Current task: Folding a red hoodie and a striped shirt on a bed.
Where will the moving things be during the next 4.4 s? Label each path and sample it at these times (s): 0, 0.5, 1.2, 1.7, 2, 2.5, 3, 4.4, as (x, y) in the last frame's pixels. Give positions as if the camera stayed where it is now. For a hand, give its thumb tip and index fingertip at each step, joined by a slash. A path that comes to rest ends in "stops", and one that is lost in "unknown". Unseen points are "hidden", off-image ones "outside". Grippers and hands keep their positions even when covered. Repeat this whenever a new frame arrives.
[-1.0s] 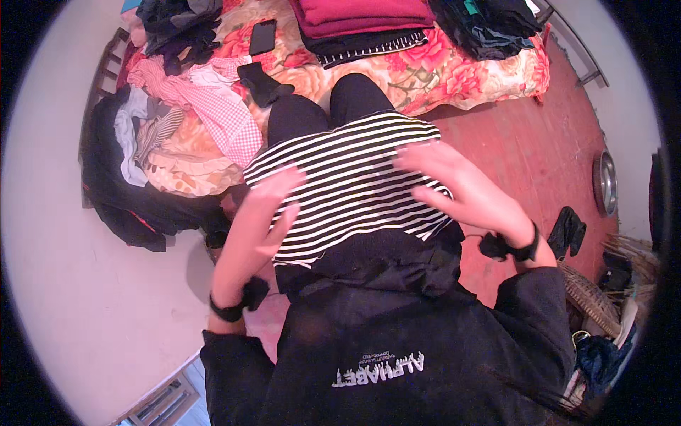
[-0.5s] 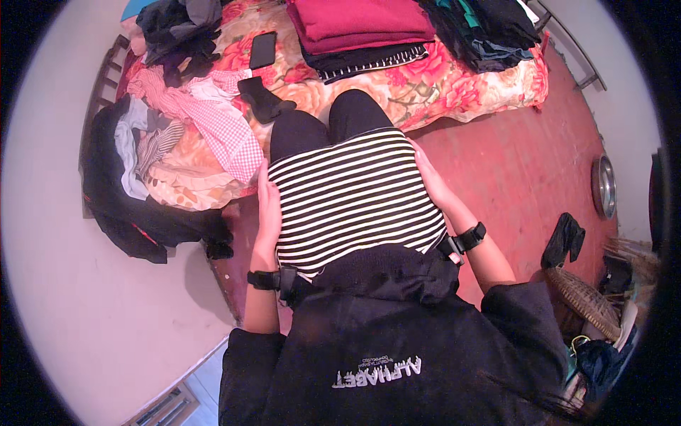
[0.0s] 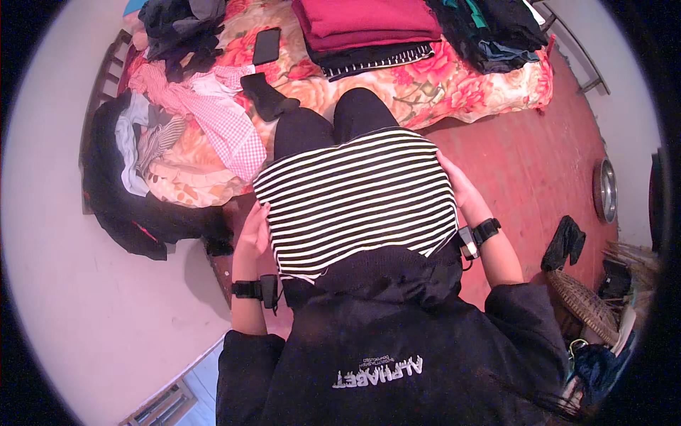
black and white striped shirt: (355, 200) (347, 196) (324, 146) (314, 136) (358, 121) (373, 130) (371, 133) (341, 152)
left hand: (269, 204)/(273, 192) (252, 221)/(234, 195) (233, 202)/(232, 184) (252, 132)/(231, 65) (426, 161)/(411, 111) (350, 122)/(336, 92) (328, 105)/(324, 101) (305, 211)/(298, 186)
right hand: (437, 153)/(417, 159) (441, 152)/(435, 136) (402, 129)/(396, 125) (398, 137)/(393, 106) (415, 122)/(399, 118) (393, 87)/(390, 55) (405, 120)/(407, 107) (431, 101)/(414, 110)

